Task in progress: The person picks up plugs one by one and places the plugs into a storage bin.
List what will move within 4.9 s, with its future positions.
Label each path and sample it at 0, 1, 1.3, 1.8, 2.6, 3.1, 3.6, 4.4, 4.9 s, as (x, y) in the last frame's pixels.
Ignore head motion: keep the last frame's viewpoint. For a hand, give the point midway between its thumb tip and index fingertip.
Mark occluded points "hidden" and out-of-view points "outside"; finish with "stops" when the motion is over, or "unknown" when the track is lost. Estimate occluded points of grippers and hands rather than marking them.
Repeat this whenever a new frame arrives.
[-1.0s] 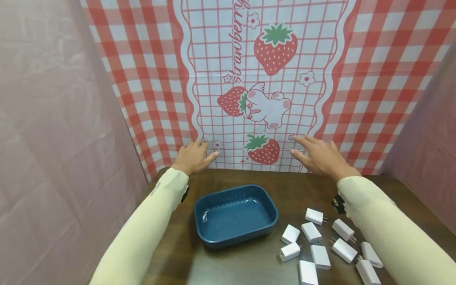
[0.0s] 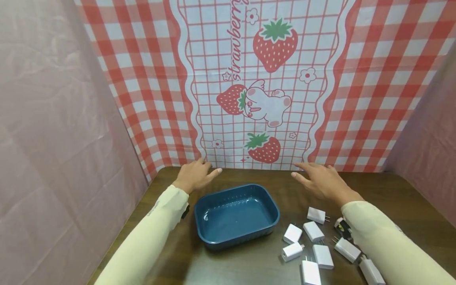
left hand: (220, 168) (221, 185) (214, 192) (203, 203) (202, 210) stops
right hand: (296, 169) (303, 189) (301, 194) (302, 198) (309, 218) (312, 237) (316, 239) (315, 249) (315, 250)

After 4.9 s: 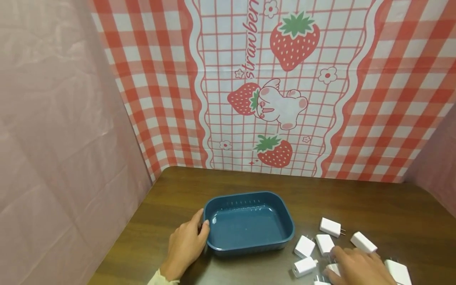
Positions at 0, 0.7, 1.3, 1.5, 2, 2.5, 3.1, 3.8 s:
white plug adapter: (333, 271) (318, 242) (272, 221) (255, 222) (230, 231) (229, 234) stops
right hand: (330, 265) (315, 234) (271, 216) (256, 220) (236, 227) (241, 232) (255, 227) (287, 232)

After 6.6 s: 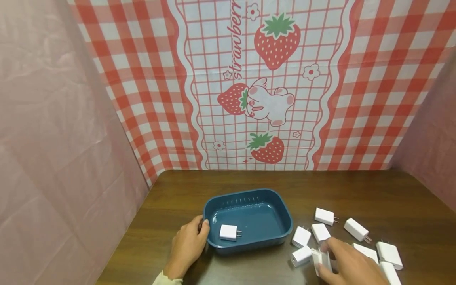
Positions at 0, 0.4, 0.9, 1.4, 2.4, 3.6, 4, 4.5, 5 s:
white plug adapter: (321, 262) (299, 244) (281, 235) (264, 227) (246, 221) (228, 216) stops
right hand: (320, 258) (302, 245) (284, 231) (267, 223) (251, 217) (231, 213) (231, 213) (236, 216) (246, 218)

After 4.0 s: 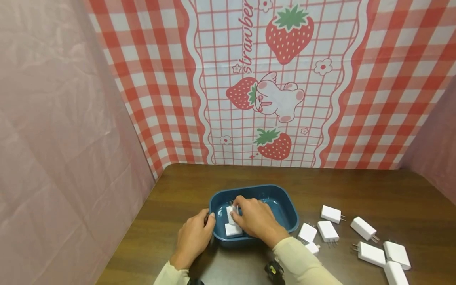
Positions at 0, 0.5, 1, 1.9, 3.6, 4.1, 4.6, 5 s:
white plug adapter: (395, 274) (395, 274) (395, 274) (395, 274) hidden hidden (394, 276) (379, 261)
right hand: (237, 208) (242, 211) (252, 214) (296, 228) unknown

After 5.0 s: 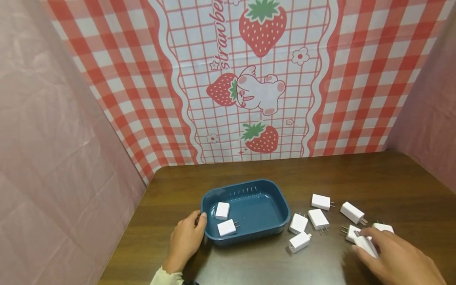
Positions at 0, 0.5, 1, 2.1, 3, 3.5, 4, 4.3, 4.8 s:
white plug adapter: (366, 245) (344, 242) (326, 235) (273, 207) (255, 218) (251, 223) stops
right hand: (359, 242) (338, 238) (325, 234) (275, 206) (255, 216) (256, 215) (271, 206) (294, 207) (323, 217)

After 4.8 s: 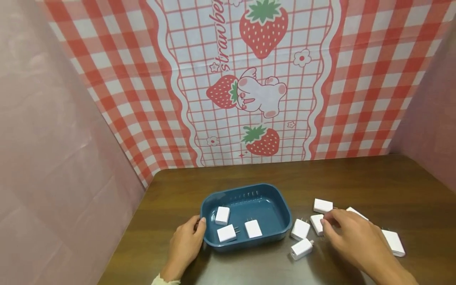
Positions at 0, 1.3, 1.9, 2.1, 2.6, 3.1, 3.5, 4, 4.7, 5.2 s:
wide white plug adapter: (393, 242) (393, 242) (387, 240) (389, 239) (391, 240) (390, 240) (391, 243) (392, 245) (393, 247) (381, 239)
right hand: (326, 222) (369, 233) (380, 235) (384, 234) (385, 235) (383, 236) (384, 238) (387, 241) (388, 239) (376, 230)

